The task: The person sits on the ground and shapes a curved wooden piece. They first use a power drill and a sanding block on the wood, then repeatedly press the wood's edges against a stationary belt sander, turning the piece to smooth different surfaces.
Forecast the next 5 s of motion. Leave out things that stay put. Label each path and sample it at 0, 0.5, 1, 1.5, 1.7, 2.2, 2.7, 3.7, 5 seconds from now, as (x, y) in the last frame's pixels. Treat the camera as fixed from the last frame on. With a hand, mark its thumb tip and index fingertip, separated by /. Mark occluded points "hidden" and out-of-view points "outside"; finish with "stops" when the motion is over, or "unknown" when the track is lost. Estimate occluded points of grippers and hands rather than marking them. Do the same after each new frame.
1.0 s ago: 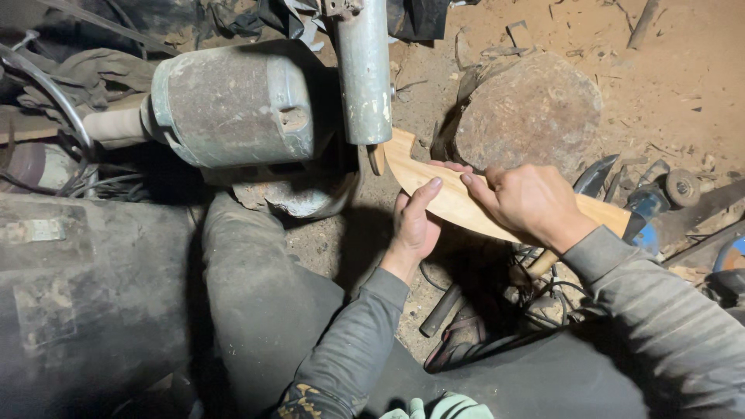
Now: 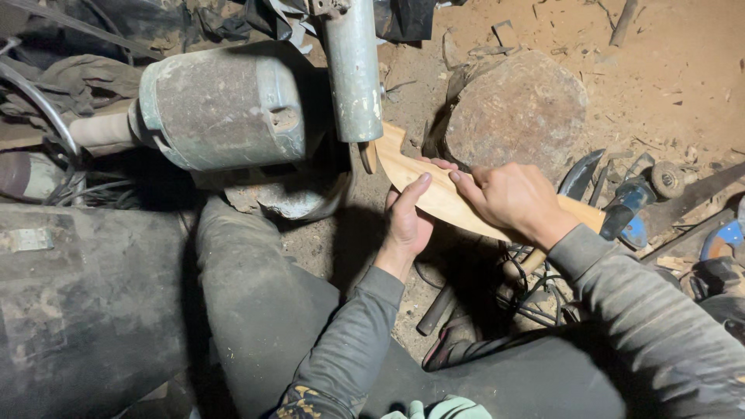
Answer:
curved knife-shaped wooden piece: (475, 212) (474, 219) (471, 219) (435, 227) (428, 227) (453, 218) (483, 218) (478, 222) (426, 273)
left hand: (427, 177)/(429, 163) (474, 210)/(467, 187) (455, 198)/(446, 174) (421, 185)/(428, 160) (417, 187)/(428, 157) (425, 185)/(436, 168) (437, 205)/(447, 180) (436, 184)/(442, 185) (423, 163)/(436, 152)
right hand: (456, 178)/(480, 192) (475, 189)/(452, 181) (466, 180)/(458, 184) (431, 172)/(447, 190) (424, 163)/(439, 179) (444, 184)/(448, 182) (471, 192)/(472, 200) (472, 199)/(467, 196) (417, 200)/(415, 202)

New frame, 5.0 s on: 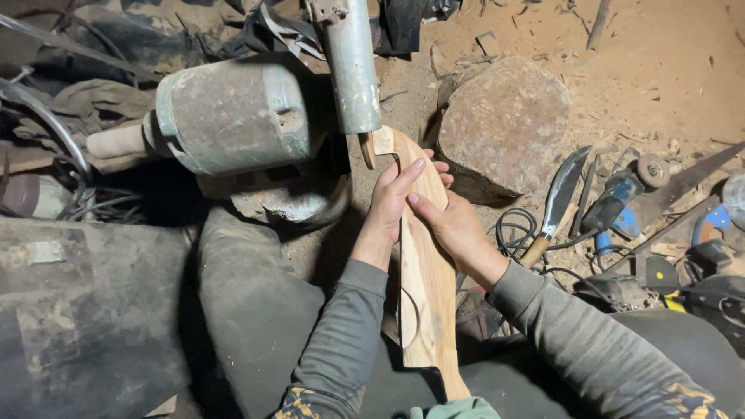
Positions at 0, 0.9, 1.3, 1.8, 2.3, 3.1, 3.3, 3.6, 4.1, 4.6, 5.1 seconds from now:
curved knife-shaped wooden piece: (427, 265) (562, 183) (526, 109) (459, 89) (417, 74) (382, 95) (382, 101) (384, 95) (420, 130) (384, 85) (382, 99)
left hand: (419, 160)/(430, 151) (417, 191)/(410, 185) (415, 218)/(415, 203) (386, 220)/(385, 204) (368, 197)/(371, 193) (354, 199)/(364, 201) (352, 204)/(362, 203) (355, 220)/(364, 216) (371, 263)/(373, 253) (370, 203)/(366, 199) (371, 220)/(368, 211)
right hand: (415, 196)/(413, 199) (575, 184)/(536, 198) (522, 141)/(489, 143) (479, 97)/(447, 93) (423, 75)/(413, 69) (384, 73)/(380, 68) (382, 79)/(380, 75) (383, 94)/(387, 93) (419, 116)/(407, 112) (381, 58)/(380, 52) (379, 73)/(377, 64)

